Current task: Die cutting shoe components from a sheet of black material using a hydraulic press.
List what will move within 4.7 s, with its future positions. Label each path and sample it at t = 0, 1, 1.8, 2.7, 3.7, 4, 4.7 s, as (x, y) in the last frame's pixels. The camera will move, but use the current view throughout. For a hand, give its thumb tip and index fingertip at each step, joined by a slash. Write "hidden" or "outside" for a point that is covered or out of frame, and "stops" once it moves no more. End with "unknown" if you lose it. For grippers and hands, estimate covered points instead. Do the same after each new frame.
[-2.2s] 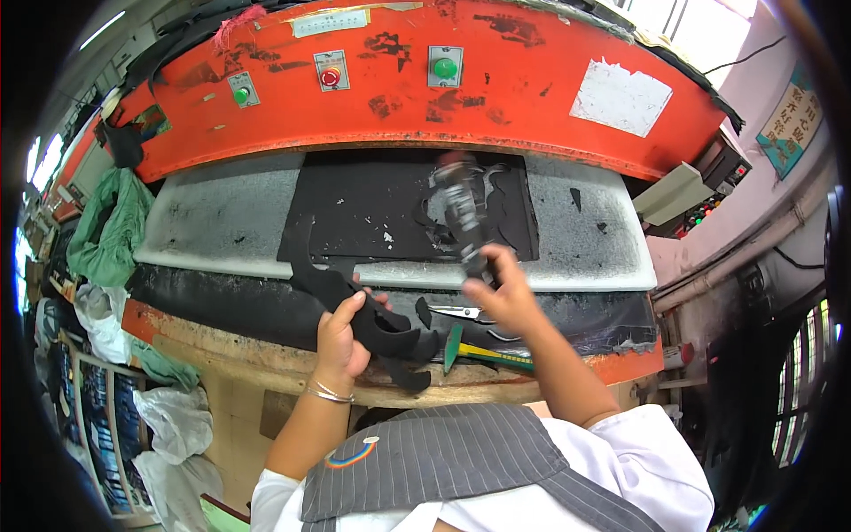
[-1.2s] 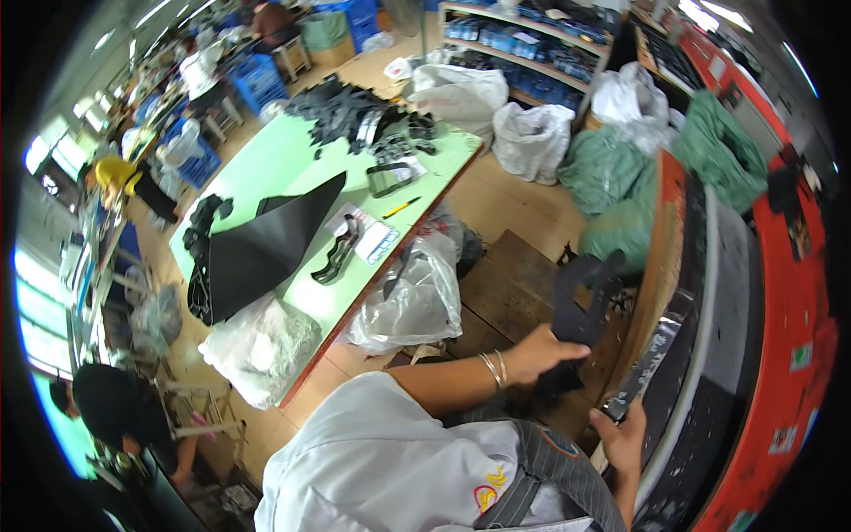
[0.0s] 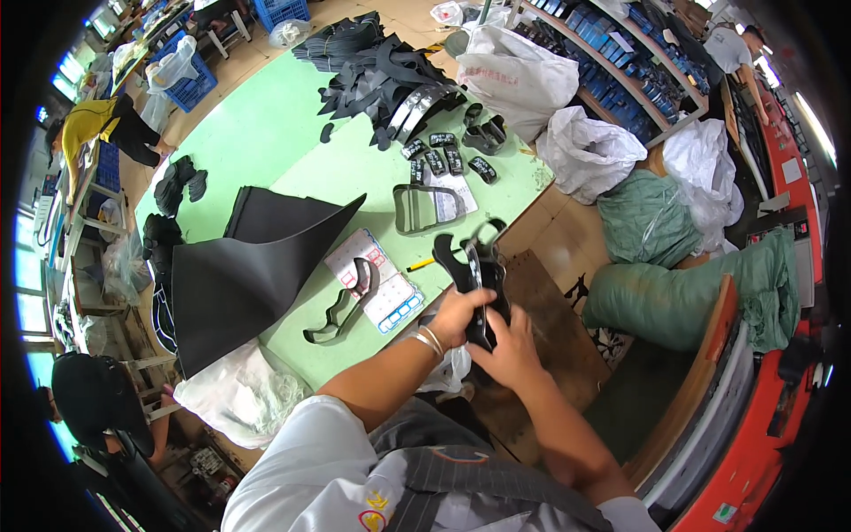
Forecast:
curved steel cutting die: (484, 273) (460, 161) (470, 174) hidden hidden hidden hidden
bunch of curved black cut pieces: (461, 277) (453, 182) (460, 188) hidden hidden hidden hidden
wavy steel cutting die: (342, 301) (358, 309) (482, 282) (674, 509) (668, 509) (640, 505) (661, 487)
flat white pad: hidden hidden hidden hidden hidden (653, 525) (674, 510)
left hand: (492, 296)/(493, 290) (384, 307)/(347, 283) (484, 309)/(497, 285) (679, 516)/(675, 513) (682, 502)/(663, 523) (658, 514)/(639, 529) (680, 491)/(656, 506)
right hand: (474, 350)/(488, 307) (470, 211)/(464, 175) (475, 388)/(506, 330) unknown

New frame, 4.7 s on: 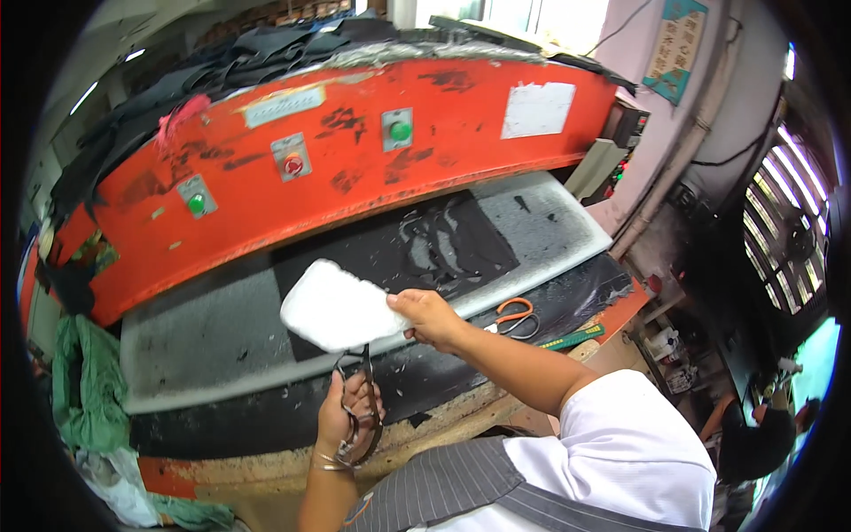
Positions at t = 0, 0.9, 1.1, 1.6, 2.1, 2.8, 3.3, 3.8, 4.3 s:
wavy steel cutting die: (356, 406) (387, 399) (387, 399) (387, 399) (398, 387) (408, 278) (393, 249) (397, 240) (400, 245)
left hand: (325, 371)/(372, 369) (303, 306)/(269, 318) (309, 312)/(280, 319) (298, 315)/(274, 321) (368, 293)/(351, 268) (368, 299)/(363, 275) (371, 300)/(365, 274) (390, 276)/(384, 249) (392, 279)/(386, 252)
right hand: (387, 296)/(390, 312) (490, 224)/(509, 222) (486, 235)/(498, 231) (407, 292)/(395, 276) (441, 381)/(426, 349) (387, 239)/(373, 221) (412, 306)/(419, 285) (425, 290)/(424, 260) (426, 293)/(422, 267)

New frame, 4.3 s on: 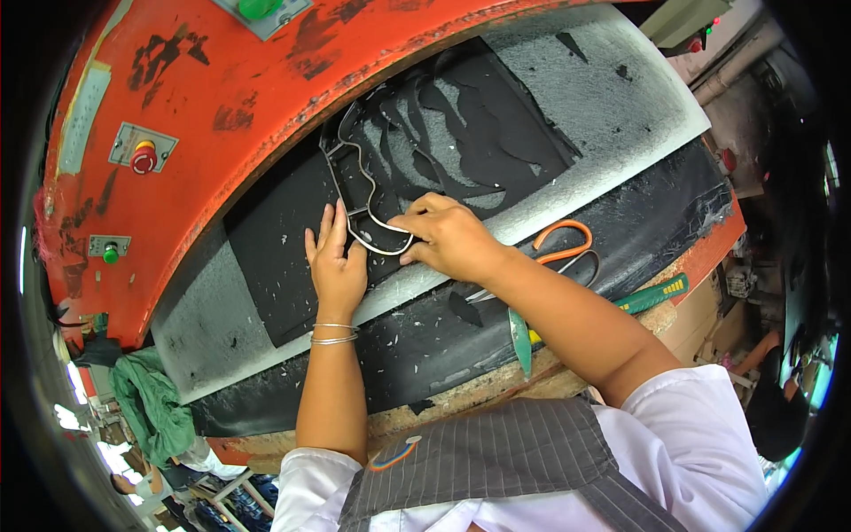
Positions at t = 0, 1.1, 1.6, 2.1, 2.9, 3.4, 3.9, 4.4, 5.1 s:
wavy steel cutting die: (359, 184) hidden hidden (370, 272) (334, 284) (335, 264) (342, 260) (335, 366) (330, 321)
sliding press table with cutting board: (439, 263) (439, 263) (372, 236) (418, 324) (418, 324) (418, 324) (418, 324) (418, 324) (348, 301)
left hand: (358, 240)/(341, 201) (152, 344)/(165, 357) (349, 424)/(347, 412) (376, 424)/(376, 415) (375, 332)/(360, 307) (342, 322)/(328, 278) (350, 320)/(333, 275) (199, 371)/(204, 355) (385, 472)/(382, 461)
right hand: (404, 262)/(393, 223) (320, 173)/(355, 162) (394, 416)/(379, 401) (391, 351)/(393, 314) (368, 329)/(390, 326) (394, 332)/(380, 298) (399, 330)/(382, 300) (375, 336)/(397, 281) (421, 468)/(409, 451)

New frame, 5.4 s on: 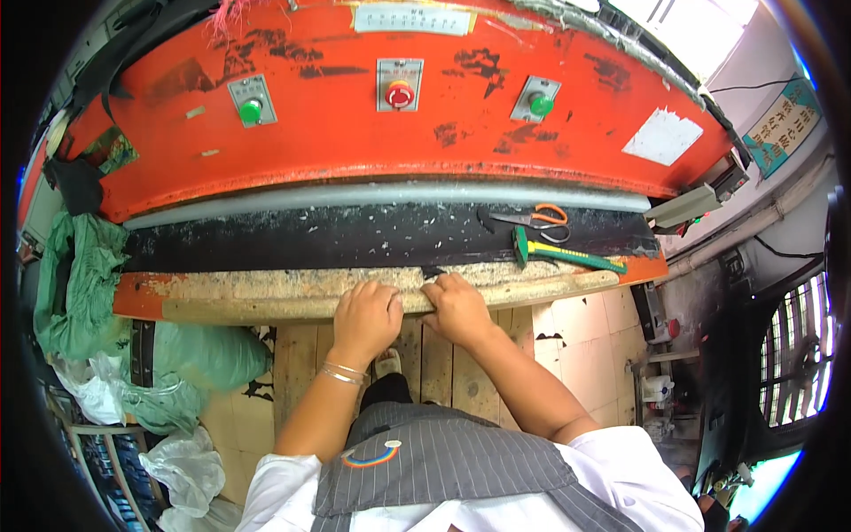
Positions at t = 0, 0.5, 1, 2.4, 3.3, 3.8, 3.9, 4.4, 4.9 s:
wavy steel cutting die: (438, 165) (435, 160) (462, 123) (406, 141) (415, 145) (414, 161) stops
sliding press table with cutting board: (388, 213) (397, 243) (397, 243) (397, 243) (397, 243) (397, 243) (397, 243) (383, 224) (381, 215)
left hand: (397, 301)/(394, 296) (411, 206)/(412, 192) (411, 200)/(409, 181) (391, 160)/(377, 153) (404, 168)/(396, 153) (290, 105)/(296, 112) (281, 90)/(282, 102) (392, 314)/(390, 307) (393, 304)/(388, 303)
right hand: (427, 320)/(429, 295) (420, 191)/(436, 172) (474, 139)/(480, 136) (406, 181)/(419, 167) (425, 192)/(427, 175) (528, 88)/(548, 77) (535, 70)/(566, 62) (406, 339)/(407, 299) (416, 327)/(416, 299)

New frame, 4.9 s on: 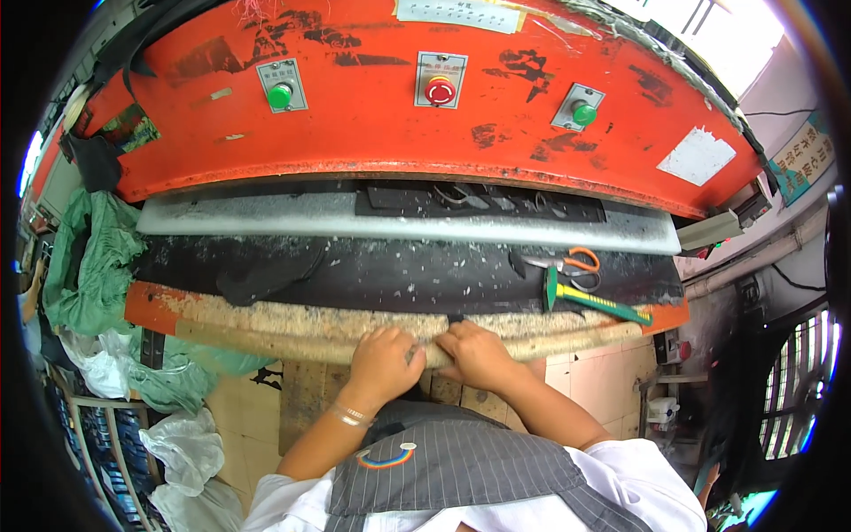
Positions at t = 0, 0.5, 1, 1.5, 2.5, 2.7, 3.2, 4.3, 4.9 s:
wavy steel cutting die: (452, 194) (447, 181) (487, 165) (434, 178) (420, 172) (418, 196) (418, 196) (418, 196) (450, 159)
sliding press table with cutting board: (408, 237) (421, 263) stops
left hand: (419, 350)/(413, 346) (420, 241)/(423, 227) (424, 237)/(426, 223) (410, 223)/(402, 204) (407, 192)/(401, 176) (401, 191)/(395, 176) (289, 113)/(282, 132) (390, 270)/(392, 264) (397, 232)/(397, 211)
right hand: (441, 369)/(442, 340) (436, 230)/(455, 216) (511, 189)/(514, 193) (435, 234)/(450, 230) (427, 229)/(429, 203) (427, 233)/(437, 191) (613, 104)/(650, 101) (411, 239)/(424, 217) (465, 165)/(468, 156)

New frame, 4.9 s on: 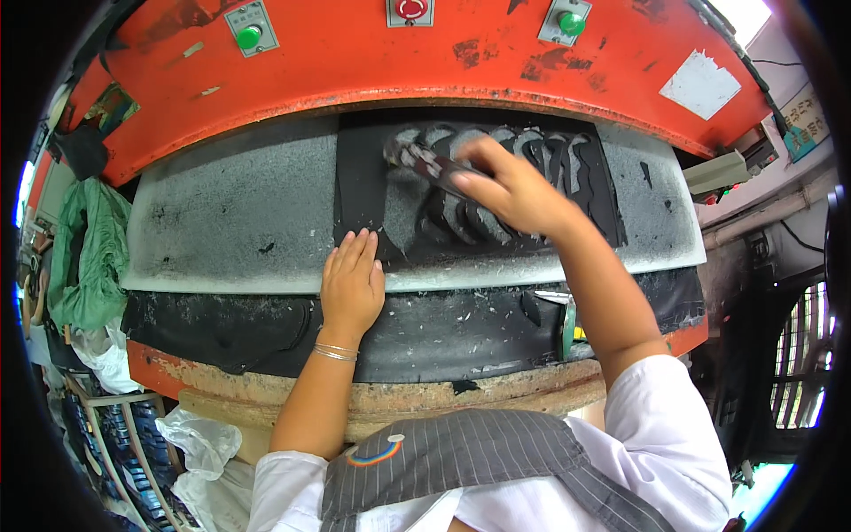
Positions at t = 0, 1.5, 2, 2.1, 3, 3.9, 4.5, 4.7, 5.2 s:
wavy steel cutting die: (436, 168) (365, 181) (367, 188) (369, 187) (366, 193) (366, 193) (366, 193) (366, 193) (366, 182)
sliding press table with cutting board: (415, 277) (415, 277) (415, 277) (415, 277) (415, 277) (415, 277) (311, 300) (314, 271) (326, 280)
left hand: (375, 265)/(372, 236) (287, 279)/(269, 243) (334, 262)/(333, 241) (336, 261)/(334, 240) (333, 256)/(332, 237) (310, 379)/(300, 384) (332, 413)/(327, 408) (329, 375)/(326, 366) (360, 302)/(355, 265)
right hand: (460, 182)/(462, 162) (348, 243)/(375, 223) (362, 262)/(380, 201) (377, 261)/(382, 217) (371, 264)/(375, 211) (460, 315)/(491, 271) (379, 431)/(377, 414) (339, 363)/(353, 341) (338, 236)/(361, 218)

